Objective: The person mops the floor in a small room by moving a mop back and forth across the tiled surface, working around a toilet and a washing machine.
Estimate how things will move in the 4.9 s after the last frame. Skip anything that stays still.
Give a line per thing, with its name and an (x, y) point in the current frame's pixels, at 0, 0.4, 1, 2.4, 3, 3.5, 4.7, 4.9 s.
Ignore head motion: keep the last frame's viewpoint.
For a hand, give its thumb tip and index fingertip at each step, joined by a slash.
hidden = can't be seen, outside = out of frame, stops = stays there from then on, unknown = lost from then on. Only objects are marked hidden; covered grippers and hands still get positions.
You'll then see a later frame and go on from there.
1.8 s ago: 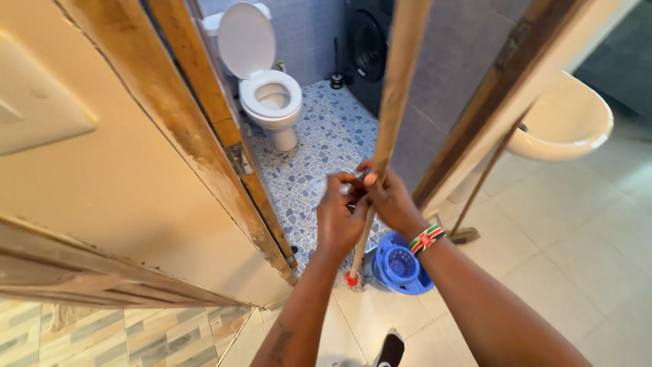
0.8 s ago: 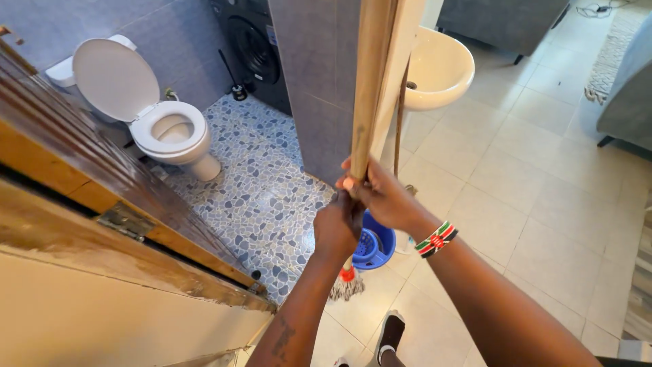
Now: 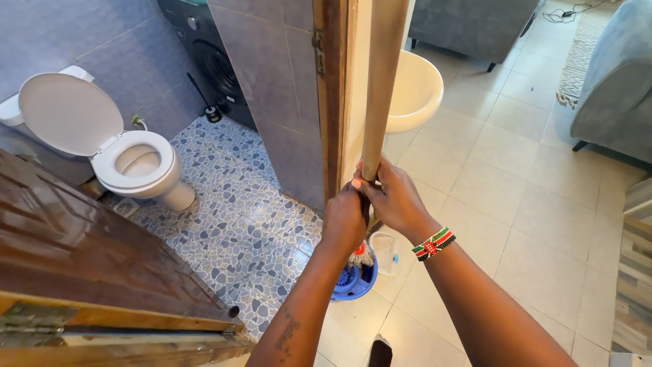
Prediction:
string mop with wooden handle: (370, 168) (381, 173) (392, 205) (402, 291) (481, 310) (491, 300) (475, 308) (474, 321)
left hand: (366, 193)/(365, 188) (383, 201)/(373, 196) (411, 236)/(395, 219) (376, 312)/(369, 298) (379, 328)/(370, 317) (425, 330)/(415, 320) (406, 359)/(396, 348) (398, 354)/(389, 345)
right hand: (353, 181)/(361, 168) (361, 154)/(368, 151) (370, 165)/(382, 188) (401, 239)/(416, 267) (537, 227)/(551, 248) (508, 256)/(521, 278) (470, 270)/(484, 287) (467, 283)/(488, 300)

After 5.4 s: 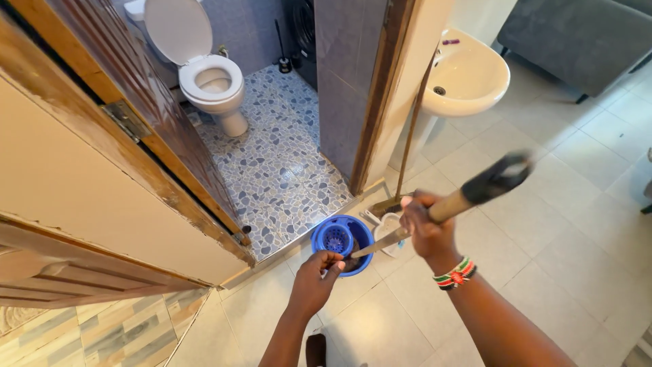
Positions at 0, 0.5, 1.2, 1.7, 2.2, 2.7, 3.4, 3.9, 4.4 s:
string mop with wooden handle: (401, 233) (395, 236) (432, 194) (406, 227) (402, 225) (390, 244) (407, 178) (389, 150) (363, 154)
left hand: (341, 264)/(338, 259) (338, 263)/(336, 259) (330, 266)/(328, 262) (333, 267)/(331, 262) (336, 264)/(333, 259) (336, 254)/(335, 251) (340, 237)/(339, 231) (375, 220)/(368, 214) (362, 177)/(358, 178)
right hand: (408, 203)/(419, 221) (401, 202)/(407, 220) (404, 184)/(415, 205) (387, 215)/(394, 231) (380, 216)/(388, 230) (362, 239)/(371, 252) (376, 176)/(382, 192) (361, 143)/(370, 136) (345, 163)/(352, 141)

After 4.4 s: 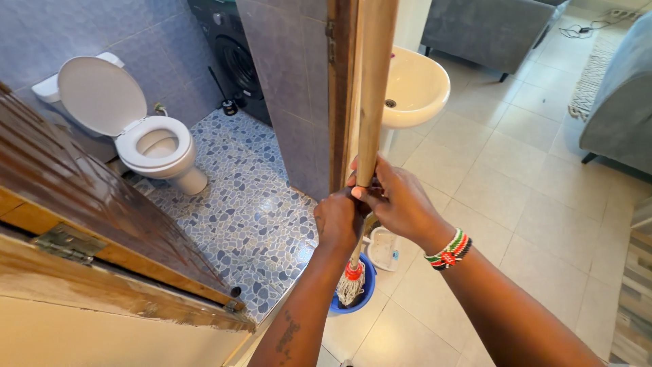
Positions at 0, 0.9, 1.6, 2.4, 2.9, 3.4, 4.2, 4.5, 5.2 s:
string mop with wooden handle: (365, 175) (348, 196) (356, 193) (363, 183) (363, 185) (389, 184) (348, 200) (333, 203) (346, 168)
left hand: (366, 198)/(361, 200) (351, 226)/(347, 214) (361, 220)/(358, 212) (367, 234)/(366, 223) (362, 221)/(361, 224) (378, 231)/(375, 234) (354, 218)/(342, 207) (348, 222)/(336, 216) (349, 206)/(348, 206)
right hand: (354, 193)/(355, 167) (338, 217)/(339, 201) (337, 217)/(349, 193) (339, 208)/(366, 212) (335, 182)/(351, 198) (363, 168)/(374, 185) (324, 225)/(346, 220) (322, 240)/(330, 241) (324, 186)/(348, 191)

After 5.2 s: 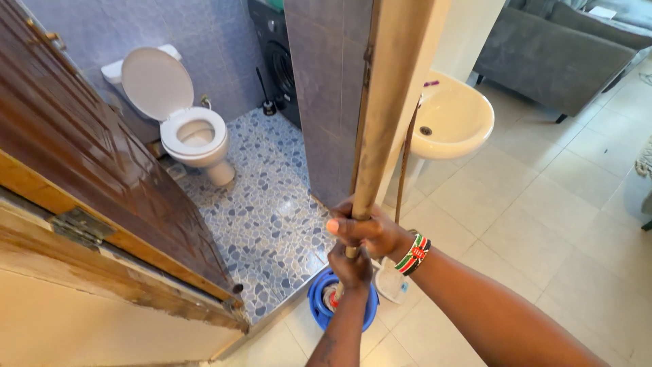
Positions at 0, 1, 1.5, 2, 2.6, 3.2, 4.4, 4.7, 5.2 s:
string mop with wooden handle: (363, 204) (397, 197) (412, 193) (370, 197) (345, 222) (393, 208) (358, 185) (351, 179) (385, 167)
left hand: (361, 241)/(360, 240) (387, 239)/(385, 243) (397, 244)/(396, 248) (369, 245)/(372, 248) (355, 250)/(355, 237) (384, 247)/(381, 243) (356, 230)/(348, 232) (352, 225)/(351, 229) (378, 217)/(371, 222)
right hand: (332, 227)/(359, 235) (369, 184)/(382, 208) (385, 173)/(392, 198) (330, 194)/(348, 214) (306, 235)/(334, 245) (360, 195)/(372, 224) (336, 194)/(361, 210) (334, 171)/(359, 192) (378, 139)/(388, 163)

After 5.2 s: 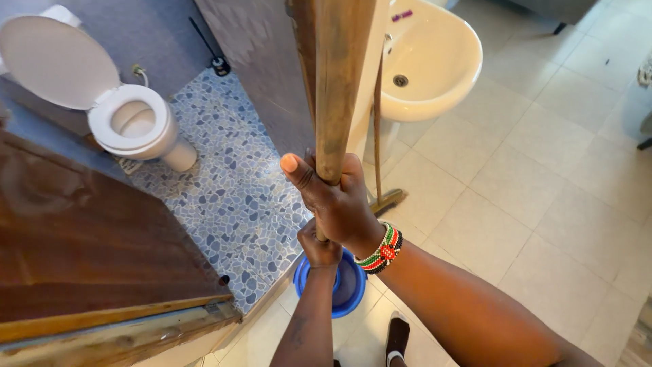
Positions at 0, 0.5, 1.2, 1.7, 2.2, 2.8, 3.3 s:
string mop with wooden handle: (329, 168) (390, 162) (267, 217) (311, 197) (228, 107) (108, 22) outside
left hand: (338, 217)/(332, 222) (356, 232)/(355, 233) (280, 278)/(273, 256) (241, 274)/(242, 265) (216, 230)/(218, 224) (111, 101)/(99, 76) (54, 4)/outside
right hand: (287, 163)/(313, 190) (343, 135)/(345, 168) (235, 218)/(251, 217) (295, 237)/(295, 230) (210, 123)/(220, 115) (83, 26)/(101, 23) outside

